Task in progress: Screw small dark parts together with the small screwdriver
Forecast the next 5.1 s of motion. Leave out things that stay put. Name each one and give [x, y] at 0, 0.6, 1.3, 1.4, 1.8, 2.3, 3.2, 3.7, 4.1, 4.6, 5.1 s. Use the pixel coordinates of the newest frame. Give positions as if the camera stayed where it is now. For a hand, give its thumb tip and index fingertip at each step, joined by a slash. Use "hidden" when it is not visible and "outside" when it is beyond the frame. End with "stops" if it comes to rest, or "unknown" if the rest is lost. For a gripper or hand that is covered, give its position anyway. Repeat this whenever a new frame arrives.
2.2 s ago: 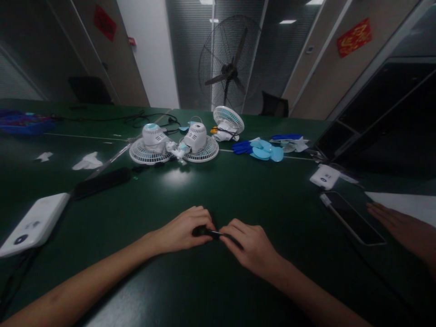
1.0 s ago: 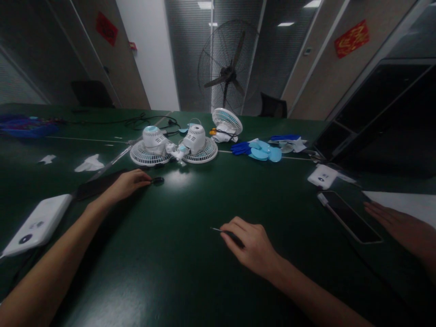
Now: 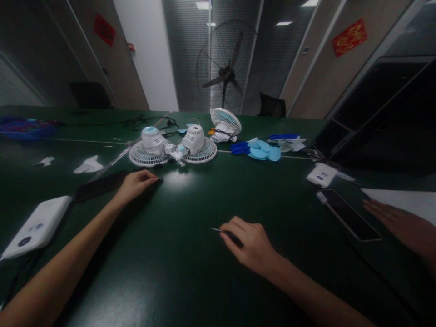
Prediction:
small black plastic housing: [157, 180] [158, 180] [209, 227] [209, 227] [206, 226] stops
left hand: [160, 180]/[156, 180] [160, 179]/[157, 180] [210, 234]/[216, 236] [209, 233]/[214, 235] [209, 235]/[213, 237] [210, 233]/[214, 227] [212, 234]/[212, 230] stops

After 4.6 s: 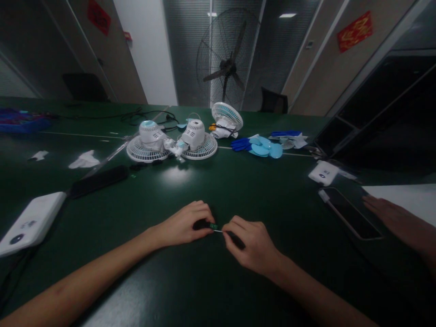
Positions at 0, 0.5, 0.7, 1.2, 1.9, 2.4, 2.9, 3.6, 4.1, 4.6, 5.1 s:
small black-handled screwdriver: [230, 234] [232, 229] [230, 231] [232, 226] [230, 229] [236, 221] stops
small black plastic housing: [203, 224] [203, 224] [203, 224] [203, 224] [202, 222] [206, 239] [162, 178] [159, 174] stops
left hand: [212, 234]/[213, 229] [212, 234]/[213, 229] [212, 234]/[213, 228] [212, 233]/[212, 228] [211, 229]/[211, 226] [210, 246]/[219, 243] [169, 180]/[168, 175] [155, 175]/[161, 173] [156, 172]/[154, 171] [158, 174]/[158, 169] [161, 175]/[162, 171]
right hand: [227, 234]/[223, 234] [230, 229]/[224, 229] [228, 231]/[223, 231] [231, 226]/[226, 226] [229, 227]/[223, 226] [234, 219]/[229, 220] stops

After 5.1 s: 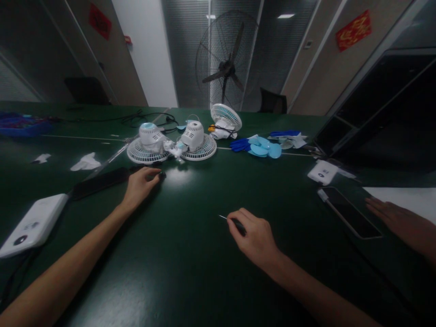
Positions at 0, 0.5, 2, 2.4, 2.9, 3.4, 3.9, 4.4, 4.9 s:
small black-handled screwdriver: [234, 221] [235, 221] [234, 221] [233, 222] [233, 223] [231, 228] [232, 231] [229, 235] [231, 225]
small black plastic housing: [159, 176] [159, 176] [162, 179] [197, 218] [201, 227] [198, 228] [198, 228] [199, 228] [203, 230]
tiny green circuit board: hidden hidden hidden [204, 220] [208, 228] [210, 226] [210, 227] [210, 229] hidden
left hand: [161, 176]/[161, 172] [160, 175]/[159, 172] [168, 178]/[166, 175] [203, 225]/[211, 219] [206, 238]/[218, 227] [207, 238]/[208, 228] [205, 233]/[209, 228] [206, 234]/[210, 231] [207, 237]/[211, 231]
right hand: [231, 222]/[227, 222] [231, 222]/[227, 222] [231, 223]/[226, 221] [231, 223]/[226, 223] [230, 223]/[225, 223] [229, 227]/[224, 228] [228, 230]/[225, 232] [226, 235]/[221, 235] [229, 225]/[223, 225]

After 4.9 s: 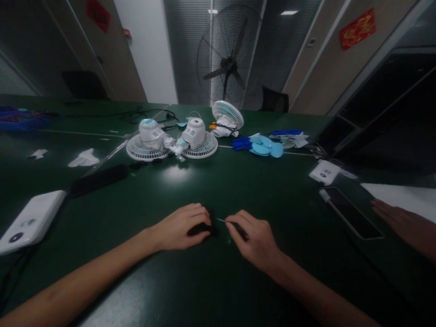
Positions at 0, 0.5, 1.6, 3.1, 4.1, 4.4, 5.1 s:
small black-handled screwdriver: [233, 224] [237, 220] [236, 222] [235, 223] [231, 231] [230, 232] [228, 232]
small black plastic housing: [204, 229] [212, 229] [166, 177] [166, 176] [200, 223] [201, 228] [201, 228]
left hand: [208, 236]/[212, 231] [209, 236]/[215, 232] [160, 175]/[166, 174] [168, 177]/[169, 170] [205, 228]/[219, 212] [207, 234]/[222, 216] [210, 237]/[223, 218]
right hand: [230, 225]/[225, 224] [234, 220]/[228, 220] [233, 222]/[228, 222] [232, 222]/[226, 222] [228, 231]/[224, 230] [229, 233]/[224, 233] [226, 233]/[221, 231]

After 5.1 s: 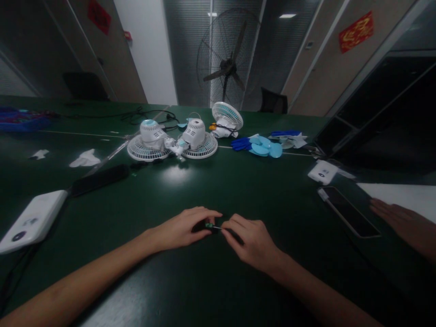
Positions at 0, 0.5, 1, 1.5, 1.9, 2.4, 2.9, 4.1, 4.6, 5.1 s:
small black plastic housing: [202, 226] [202, 227] [204, 228] [181, 186] [158, 172] stops
left hand: [210, 235]/[223, 216] [209, 237]/[223, 214] [209, 236]/[221, 221] [181, 188]/[187, 185] [161, 174]/[164, 171] [151, 179]/[152, 168] [151, 183]/[154, 179] [145, 182]/[144, 179] [157, 173]/[155, 171] [158, 173]/[156, 173]

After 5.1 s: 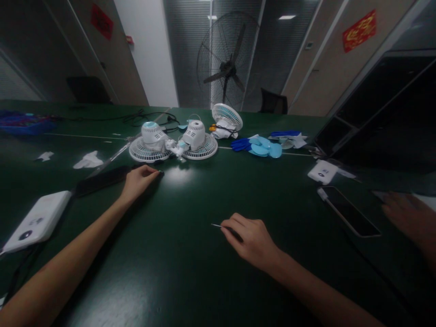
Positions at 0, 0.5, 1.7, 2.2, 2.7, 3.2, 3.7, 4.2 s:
small black plastic housing: [158, 174] [158, 175] [190, 209] [199, 226] [199, 226] [200, 227] [201, 221] [157, 175]
tiny green circuit board: hidden hidden [198, 209] [208, 227] [209, 226] hidden hidden hidden
left hand: [159, 174]/[157, 174] [162, 175]/[160, 177] [196, 214]/[200, 211] [206, 234]/[211, 230] [207, 234]/[212, 230] [209, 235]/[213, 231] [201, 226]/[211, 223] [159, 178]/[163, 174]

